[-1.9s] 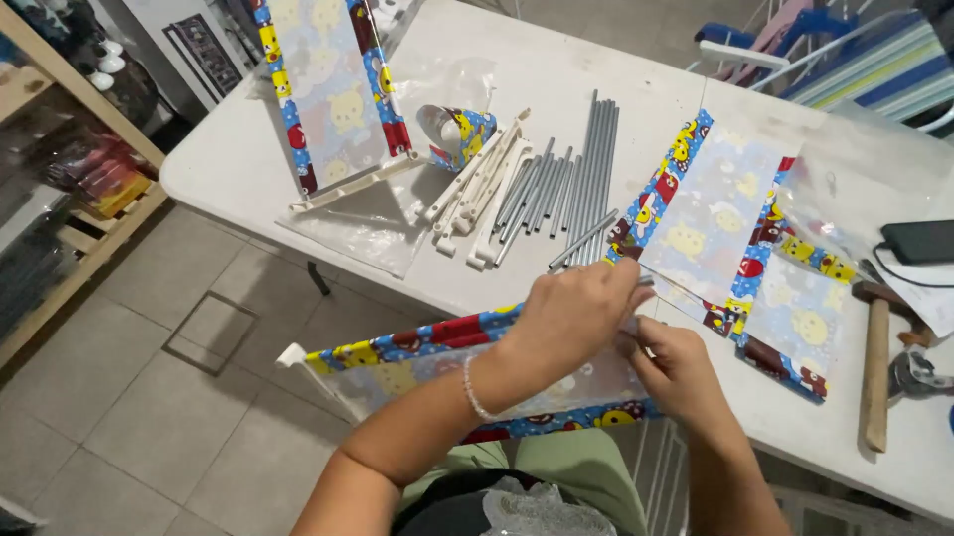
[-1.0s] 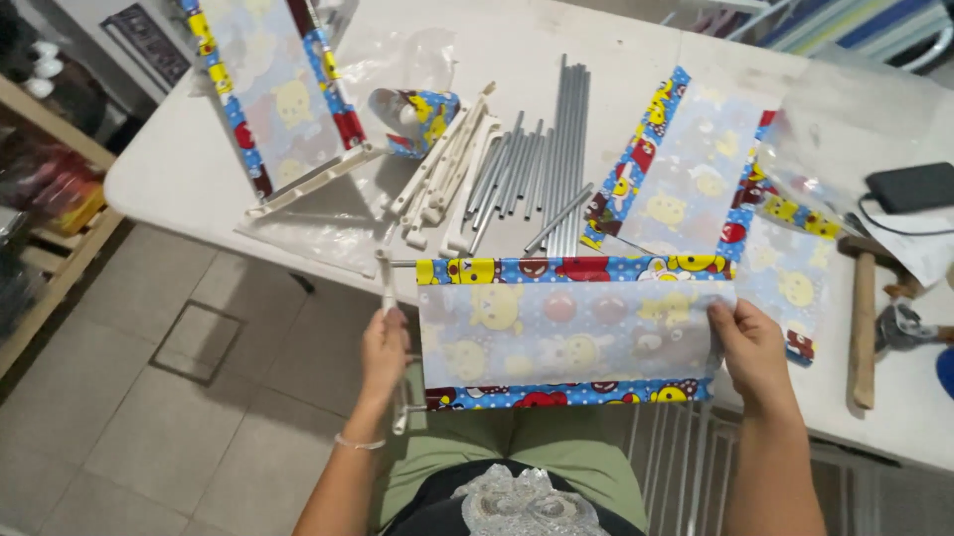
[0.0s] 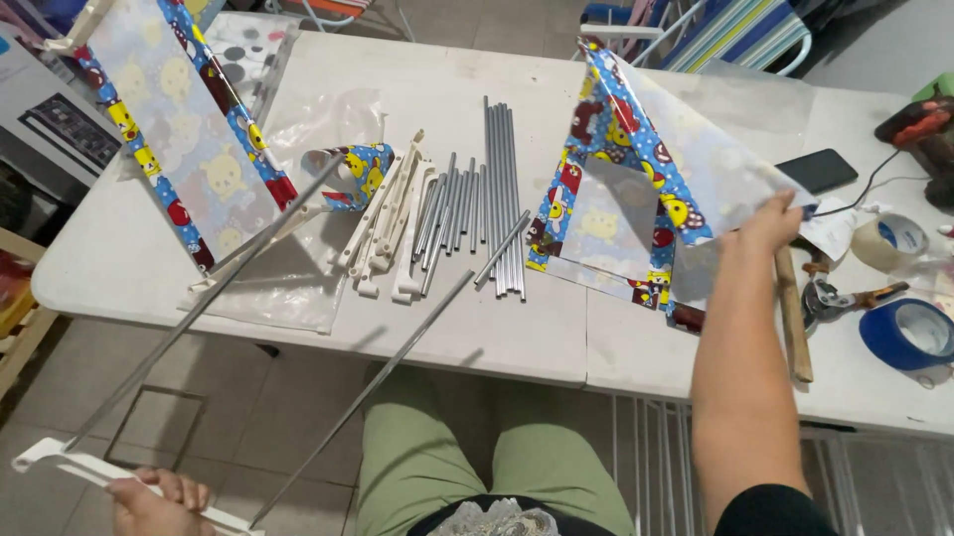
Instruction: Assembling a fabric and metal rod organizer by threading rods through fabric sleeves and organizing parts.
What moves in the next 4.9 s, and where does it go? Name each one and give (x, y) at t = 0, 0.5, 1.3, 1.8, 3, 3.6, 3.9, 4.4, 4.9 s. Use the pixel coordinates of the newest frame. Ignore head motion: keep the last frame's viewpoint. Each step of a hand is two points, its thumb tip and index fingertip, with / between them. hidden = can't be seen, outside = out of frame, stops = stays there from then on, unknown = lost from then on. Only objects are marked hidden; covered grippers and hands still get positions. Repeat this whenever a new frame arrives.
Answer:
long cartoon-print fabric sleeve: (693, 156) (707, 124) (621, 185) stops
white plastic connector bar: (137, 485) (201, 461) (257, 445) (342, 361) (372, 316) (426, 319) (379, 324) (297, 319) (262, 366)
long metal rod: (394, 365) (417, 395) (462, 391) (571, 325) (629, 332) (471, 422) (595, 382) (494, 396) (610, 362)
long metal rod: (209, 298) (289, 285) (352, 274) (492, 152) (513, 174) (616, 205) (541, 173) (380, 117) (414, 137)
left hand: (108, 488)/(155, 479) (172, 445)/(212, 451) (233, 420)/(264, 428) (310, 331)/(344, 338) (349, 325)/(396, 340) (412, 339)/(446, 363) (374, 338)/(410, 364) (295, 334)/(348, 351) (251, 388)/(310, 387)
right hand: (792, 195)/(774, 200) (772, 180)/(776, 165) (658, 249)/(631, 237) (505, 364)/(511, 351) (498, 402)/(495, 366) (493, 416)/(527, 431) (501, 410)/(514, 395) (504, 401)/(531, 412) (542, 246)/(532, 240)

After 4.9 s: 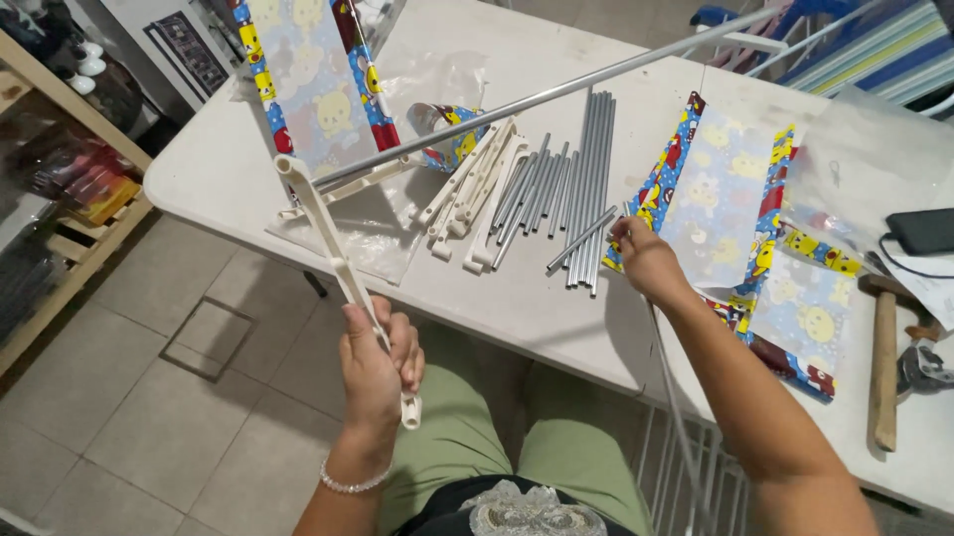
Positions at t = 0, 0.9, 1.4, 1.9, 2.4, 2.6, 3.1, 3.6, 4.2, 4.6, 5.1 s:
white plastic connector bar: (352, 290) (333, 312) (341, 313) (358, 310) (366, 315) (374, 321) (463, 344) (456, 349) (442, 369) (490, 362) (479, 372)
long metal rod: (666, 372) (561, 231) (592, 230) (596, 207) hidden hidden hidden hidden hidden hidden hidden
long metal rod: (544, 97) (470, 155) (467, 172) (483, 177) (489, 187) (505, 189) (677, 276) (659, 343) (667, 350) (650, 364) (651, 394)
short metal rod: (583, 238) (583, 238) (583, 238) (535, 215) (559, 200) (574, 190) (574, 190) hidden hidden hidden hidden
left hand: (339, 309)/(389, 321) (327, 315)/(363, 334) (333, 315)/(365, 334) (349, 312)/(381, 331) (359, 318)/(388, 339) (369, 324)/(398, 342) (458, 344)/(478, 373) (472, 308)/(484, 333) (455, 309)/(465, 341) (492, 361)/(500, 356) (474, 374)/(474, 382)
right hand: (623, 240)/(614, 232) (538, 203)/(535, 199) (607, 154)/(607, 127) (551, 224)/(535, 210) (535, 226)/(556, 197) (572, 217)/(570, 216) (591, 255)/(601, 262) (587, 324)/(595, 323) (579, 352)/(588, 316) (580, 361)/(595, 358) (589, 391)/(590, 396)

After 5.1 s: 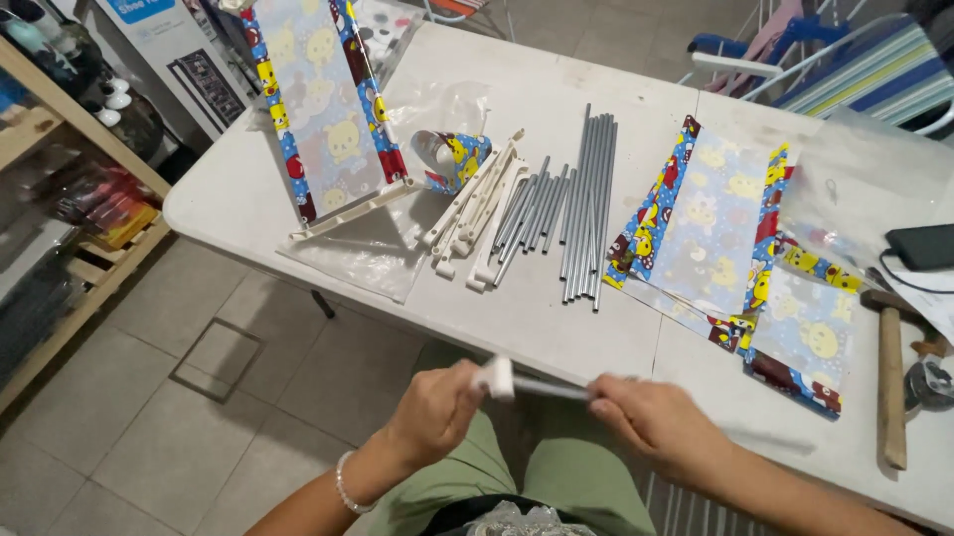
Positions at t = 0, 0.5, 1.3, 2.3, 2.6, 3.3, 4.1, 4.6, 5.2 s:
white plastic connector bar: (484, 387) (497, 420) (425, 397) (388, 387) (412, 355) (489, 178) (482, 194) hidden hidden
long metal rod: (656, 409) (733, 372) (695, 354) (616, 235) (605, 226) (606, 220) hidden hidden hidden
partly assembled fabric and rod shelf: (325, 107) (325, 107) (325, 107) (325, 107) (325, 107) (325, 107) (325, 107) (325, 107) (320, 89)
left hand: (480, 389)/(480, 397) (524, 383)/(526, 378) (459, 405)/(440, 375) (407, 364)/(401, 371) (446, 337)/(423, 332) (517, 148)/(517, 136) (572, 253)/(564, 220) (551, 240)/(550, 204) (376, 190)/(381, 134)
right hand: (595, 407)/(596, 411) (577, 393)/(565, 370) (662, 270)/(651, 255) (633, 165)/(627, 149) (588, 162)/(610, 162) (582, 206)/(587, 204) (574, 207)/(599, 195) (555, 231)/(587, 202) (563, 321)/(568, 290)

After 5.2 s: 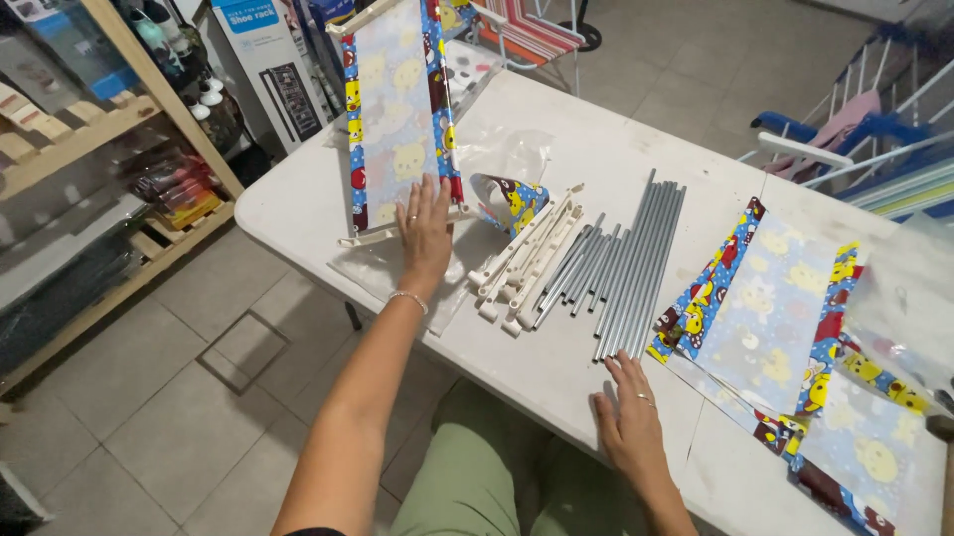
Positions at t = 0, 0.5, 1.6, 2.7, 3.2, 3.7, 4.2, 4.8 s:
partly assembled fabric and rod shelf: (396, 127) (366, 84) (452, 214) (485, 247) (548, 291) (549, 364) (582, 394) (577, 392)
short cartoon-print fabric sleeve: (865, 447) (865, 447) outside (877, 440) (897, 464) stops
short metal rod: hidden hidden (415, 343) (417, 370) (388, 335) (338, 321) (331, 411) (323, 425)
short cartoon-print fabric side panel: (513, 201) (491, 168) (579, 87) (598, 114) (708, 168) (772, 273) (840, 349) (836, 408)
left hand: (430, 228)/(446, 177) (410, 199)/(383, 160) (400, 329)/(379, 308) (416, 353)/(395, 331) (412, 346)/(423, 377) (385, 354)/(398, 385) (403, 373)/(404, 336) (395, 391)/(388, 368)
right hand: (596, 393)/(605, 360) (588, 399)/(594, 361) (952, 472)/outside (819, 501)/(809, 466) (786, 452)/(787, 427) (798, 395)/(834, 380) (845, 372)/(898, 397) (890, 391)/(944, 395)

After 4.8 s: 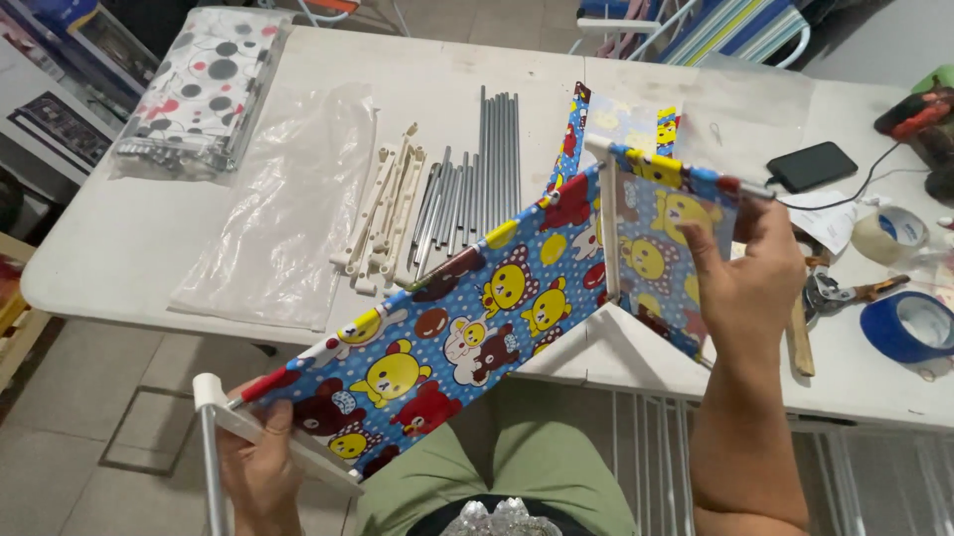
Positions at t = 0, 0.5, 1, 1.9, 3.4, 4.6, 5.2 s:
partly assembled fabric and rod shelf: (447, 328) (434, 328) (460, 208) (108, 259) (375, 211) (248, 222) outside
short metal rod: (213, 473) (178, 477) (286, 452) (425, 422) hidden (476, 383) (454, 254)
short cartoon-print fabric side panel: (671, 246) (659, 266) (765, 208) hidden outside hidden hidden
left hand: (284, 405)/(267, 385) (244, 392)/(215, 368) (191, 419)/(223, 383) (334, 392)/(358, 390) (370, 353)/(401, 353) (371, 367)/(386, 358) (260, 437)/(287, 413)
right hand: (686, 215)/(727, 201) (715, 230)/(738, 221) (844, 362)/(867, 347) (405, 409)/(390, 390) (397, 437)/(441, 434) (416, 427)/(435, 407) (455, 245)/(455, 218)

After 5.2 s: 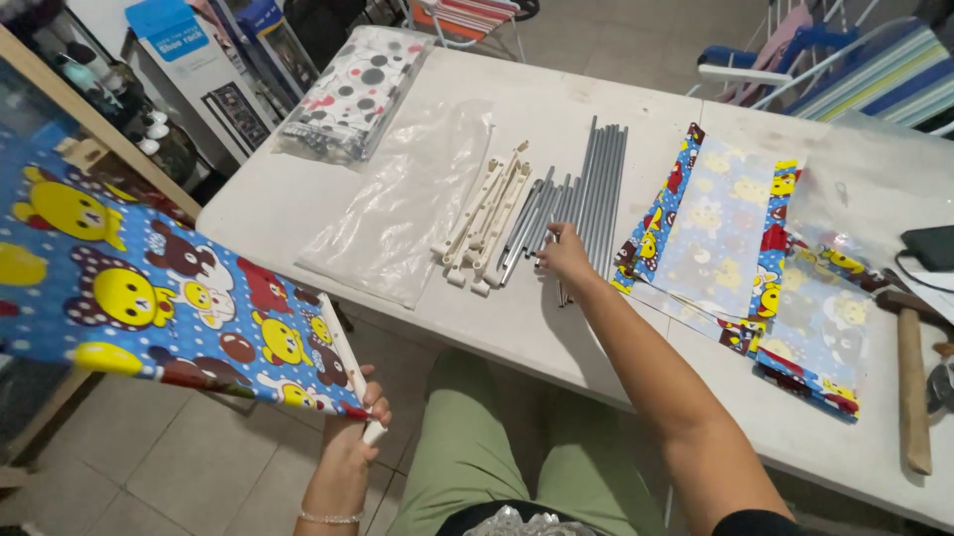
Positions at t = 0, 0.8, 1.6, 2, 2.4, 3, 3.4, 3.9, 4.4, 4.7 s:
partly assembled fabric and rod shelf: (164, 290) (325, 281) (385, 347) (419, 397) (435, 384) (514, 351) (477, 381) (478, 377) (473, 359) (464, 355)
short metal rod: (549, 256) hidden (576, 243) (576, 243) (576, 243) (576, 243) hidden hidden hidden hidden
short cartoon-print fabric side panel: hidden (405, 168) (527, 265) (611, 340) (676, 397) (702, 311) (644, 284) (629, 279) (644, 300) (647, 306)
left hand: (345, 384)/(370, 369) (348, 405)/(376, 413) (280, 394)/(314, 367) (262, 382)/(308, 390) (253, 329)/(301, 296) (302, 333)/(293, 320) (553, 298)/(556, 194) (576, 240)/(577, 222) (567, 245)/(570, 230) (551, 236)/(558, 225)
right hand: (547, 252)/(551, 228) (569, 183)/(566, 177) (619, 303)/(605, 302) (638, 309)/(631, 304) (665, 257)/(664, 245) (714, 235)/(711, 215) (691, 336)/(694, 319) (667, 303)/(687, 280) (682, 328)/(693, 327) (657, 350)/(676, 298)

